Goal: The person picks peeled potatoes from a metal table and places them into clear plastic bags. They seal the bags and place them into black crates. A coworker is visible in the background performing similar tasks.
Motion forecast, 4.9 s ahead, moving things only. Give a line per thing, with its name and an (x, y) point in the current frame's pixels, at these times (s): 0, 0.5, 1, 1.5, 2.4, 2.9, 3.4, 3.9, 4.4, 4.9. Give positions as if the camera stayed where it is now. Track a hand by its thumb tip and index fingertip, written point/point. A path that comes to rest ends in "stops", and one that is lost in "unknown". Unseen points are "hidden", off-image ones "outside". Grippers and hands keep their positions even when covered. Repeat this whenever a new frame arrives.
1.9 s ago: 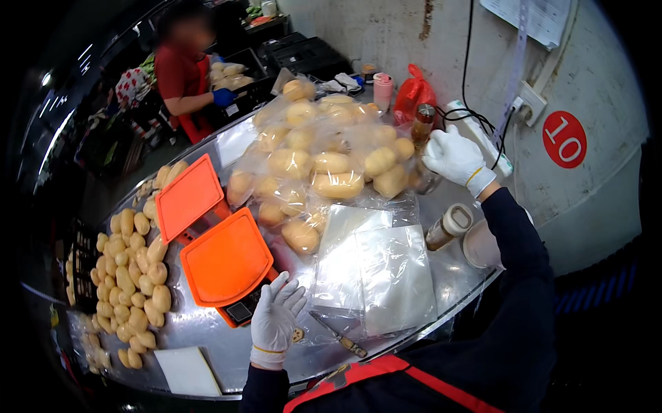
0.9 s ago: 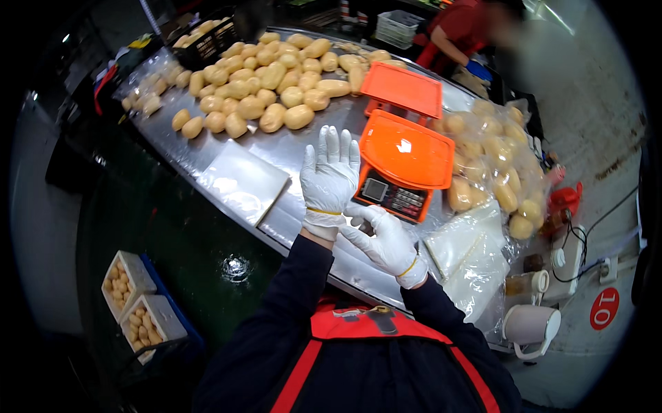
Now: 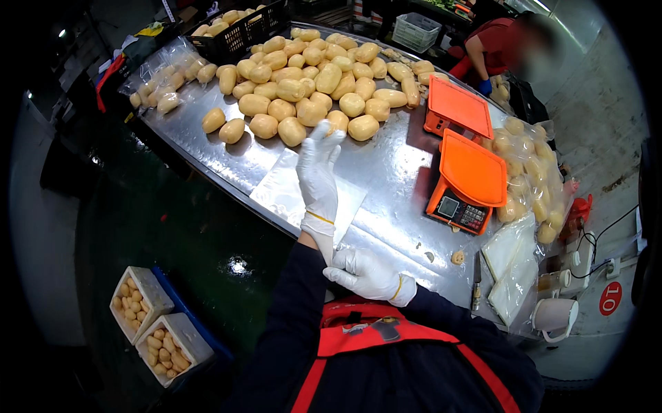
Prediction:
large oblong peeled potato: (328, 77) (328, 77) (328, 77) (328, 77) (328, 77) (328, 77) (328, 77) (335, 86) (322, 134) (360, 150)
left hand: (296, 142)/(315, 123) (335, 133)/(338, 135) (420, 166)/(410, 169) (403, 157)/(399, 155) (372, 156)/(368, 159) (356, 147)/(352, 148) (322, 124)/(322, 125) (301, 145)/(302, 144) (305, 126)/(333, 134) (348, 154)/(350, 138)
right hand: (324, 275)/(334, 276) (405, 120)/(395, 119) (422, 117)/(419, 116) (420, 113)/(419, 114) (396, 86)/(394, 92) (346, 78)/(354, 77) (334, 82)/(323, 71) (345, 88)/(338, 78) (339, 152)/(335, 117) (349, 181)/(374, 157)

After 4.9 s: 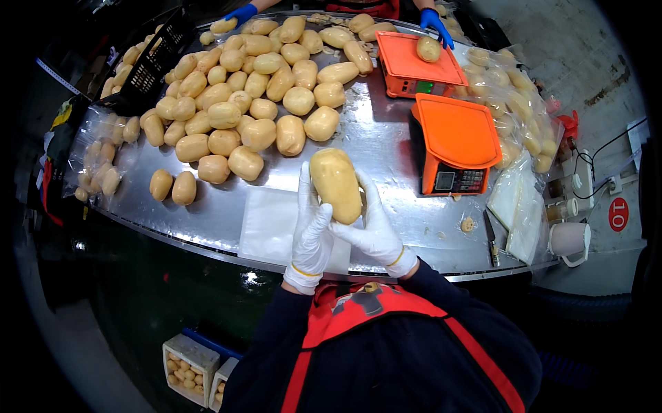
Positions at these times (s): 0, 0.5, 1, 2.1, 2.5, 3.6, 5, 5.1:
large oblong peeled potato: (335, 185) (400, 185) (395, 207) (346, 234) (349, 226) (338, 195) (298, 168) (295, 170)
clear plastic bag: (279, 227) (279, 227) (301, 228) (286, 231) (306, 220) (348, 199) (298, 193) (293, 192)
left hand: (325, 202)/(315, 165) (348, 250)/(327, 240) (336, 245)/(330, 251) (320, 243)/(320, 220) (340, 238)/(342, 223) (389, 244)/(401, 227) (351, 231)/(354, 224) (344, 227)/(347, 219)
right hand: (336, 221)/(351, 173) (415, 186)/(383, 178) (406, 203)/(387, 192) (349, 230)/(347, 220) (355, 221)/(346, 222) (351, 206)/(340, 191) (299, 188)/(297, 176) (298, 183)/(298, 172)

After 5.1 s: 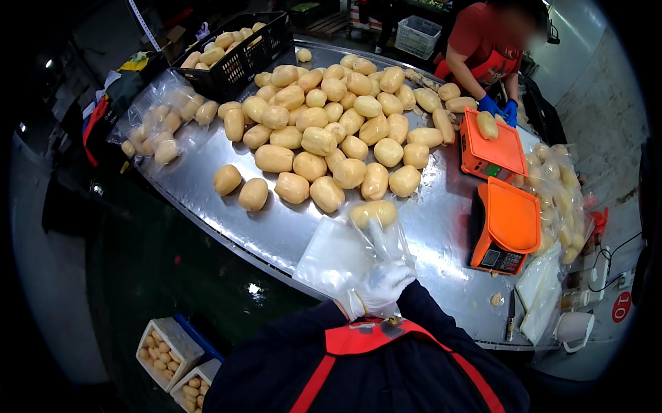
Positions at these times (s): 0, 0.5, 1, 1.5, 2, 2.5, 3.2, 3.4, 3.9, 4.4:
round peeled potato: (274, 117) (274, 117) (275, 119) (344, 121) (416, 287) (407, 280) (419, 267) (393, 253) (387, 239) (417, 257)
left hand: (411, 279)/(415, 273) (404, 268)/(412, 251) (413, 277)/(420, 269) (406, 275)/(415, 261) (405, 258)/(407, 249) (406, 257)/(410, 247) (414, 269)/(419, 257) (416, 269)/(421, 256) (419, 264)/(421, 253) (413, 239)/(413, 231)
right hand: (369, 227)/(371, 217) (405, 264)/(392, 264) (278, 135)/(272, 108) (372, 103)/(333, 113) (426, 285)/(410, 268) (396, 293)/(413, 256) (407, 267)/(412, 252) (406, 262)/(407, 245) (398, 249)/(403, 227) (398, 238)/(396, 227)

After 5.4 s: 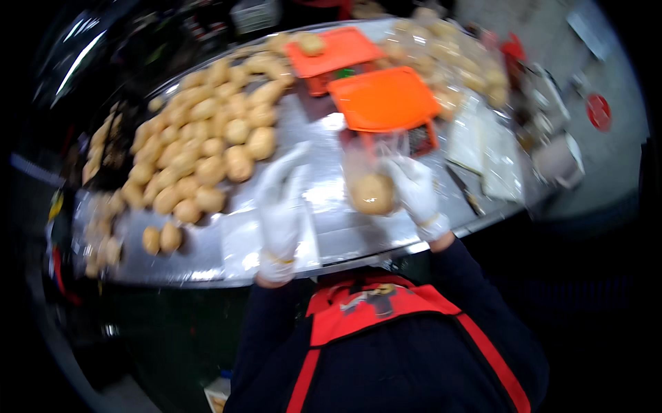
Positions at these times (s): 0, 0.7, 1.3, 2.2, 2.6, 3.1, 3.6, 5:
round peeled potato: (372, 193) (445, 231) (421, 169) hidden hidden hidden hidden hidden
clear plastic bag: (372, 178) (440, 219) (424, 161) (461, 119) (478, 91) (483, 147) (461, 188) (443, 194)
clear bag of peeled potatoes: hidden (454, 50) (454, 50) (434, 57) (488, 52) (515, 140) (457, 156) (419, 169)
left hand: (308, 172)/(306, 155) (435, 244)/(442, 208) (412, 137)/(413, 142) (446, 104)/(445, 110) (466, 77)/(467, 82) (468, 123)/(469, 124) (451, 167)/(449, 173) (425, 189)/(422, 179)
right hand: (386, 168)/(381, 166) (465, 221)/(453, 218) (498, 115)/(494, 103) (443, 30)/(443, 30) (481, 18)/(479, 19) (503, 111)/(493, 102) (470, 116)/(464, 114) (472, 66)/(476, 48)

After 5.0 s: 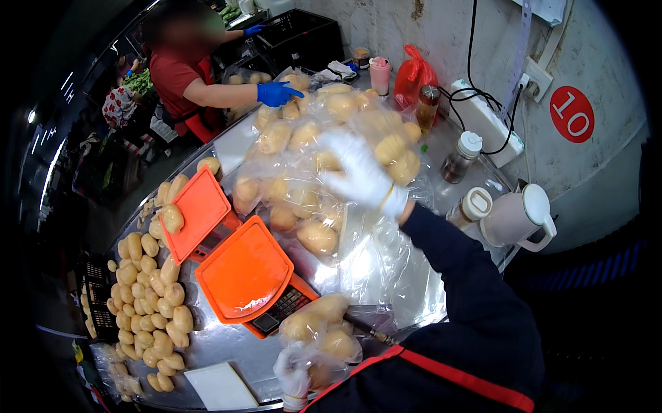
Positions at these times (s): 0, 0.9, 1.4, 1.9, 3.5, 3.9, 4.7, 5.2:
clear plastic bag: (331, 353) (340, 360) (344, 359) (345, 355) (292, 357) (342, 380) outside outside
clear bag of peeled potatoes: (313, 318) (315, 320) (318, 321) (317, 319) (300, 403) outside outside hidden
clear bag of round peeled potatoes: (374, 126) (374, 126) (339, 117) (357, 108) outside hidden hidden hidden
left hand: (307, 356)/(302, 347) (312, 363)/(303, 352) (315, 360)/(311, 350) (313, 356)/(310, 349) outside/(278, 410) outside outside unknown
right hand: (328, 183)/(325, 148) (338, 130)/(340, 127) (348, 114)/(352, 114) (366, 105)/(368, 109) outside unknown

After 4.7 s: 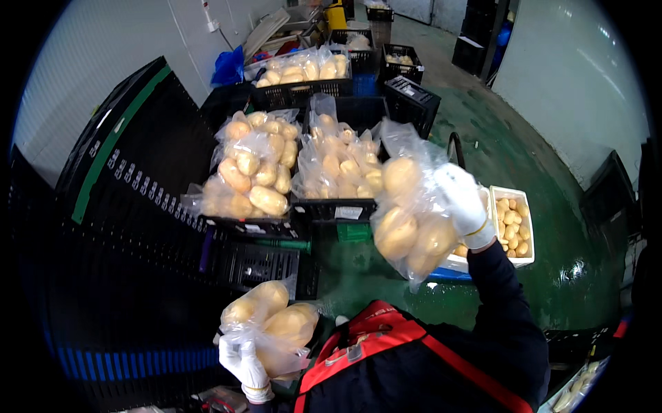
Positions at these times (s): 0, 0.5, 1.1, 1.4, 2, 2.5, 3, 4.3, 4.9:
clear plastic bag: (288, 336) (286, 275) (291, 233) (305, 203) (341, 161) (342, 176) (342, 176) hidden hidden
clear bag of peeled potatoes: (254, 306) (262, 223) (267, 172) (280, 141) (327, 142) (317, 153) (317, 153) hidden hidden
clear bag of round peeled potatoes: (414, 212) (408, 115) (357, 131) (357, 128) (365, 132) (365, 132) (365, 132) hidden hidden
left hand: (249, 339)/(247, 339) (258, 230)/(255, 238) (269, 157)/(259, 174) (283, 116)/(273, 133) (328, 116)/(326, 111) (336, 166)/(333, 145) (327, 171)/(321, 152) outside outside
right hand: (434, 177)/(432, 183) (407, 76)/(406, 81) (354, 126)/(352, 128) (356, 130)/(346, 118) (353, 137)/(346, 117) (327, 131)/(324, 119) (359, 119)/(355, 114) outside outside

